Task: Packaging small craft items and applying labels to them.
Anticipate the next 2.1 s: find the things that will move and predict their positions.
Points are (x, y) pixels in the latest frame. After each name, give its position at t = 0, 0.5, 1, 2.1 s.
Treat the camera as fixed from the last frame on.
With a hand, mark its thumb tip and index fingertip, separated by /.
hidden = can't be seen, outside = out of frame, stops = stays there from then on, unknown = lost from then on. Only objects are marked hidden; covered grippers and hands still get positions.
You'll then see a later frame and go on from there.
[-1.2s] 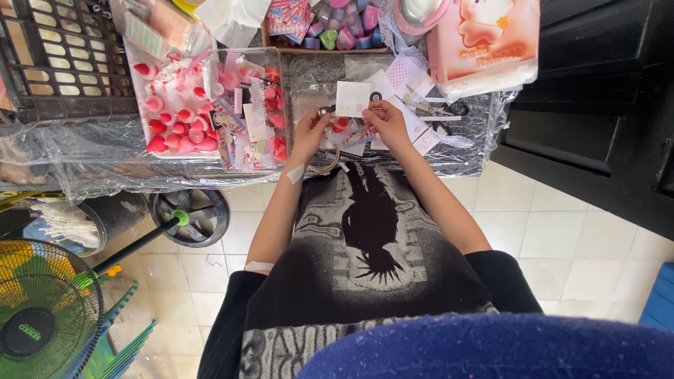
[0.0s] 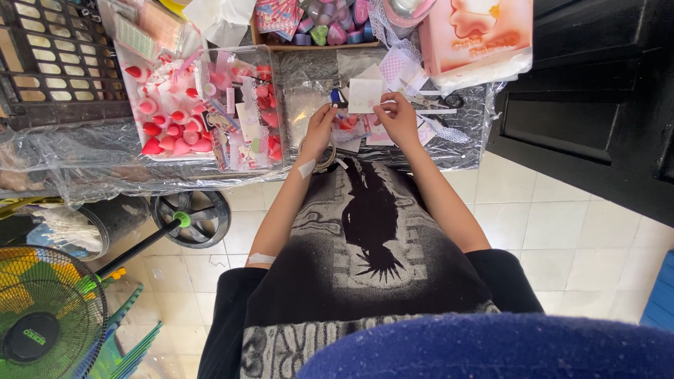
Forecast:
white label backing paper: (365, 96) (378, 85) (402, 82) (398, 75)
black label strip with white print: (343, 102) (350, 90) (372, 103) (379, 96)
left hand: (335, 108)/(341, 110) (347, 112)/(343, 97) (360, 124)/(362, 109) (359, 115)/(358, 103)
right hand: (375, 108)/(381, 101) (386, 100)/(391, 92) (408, 97)/(414, 92) (402, 93)/(403, 87)

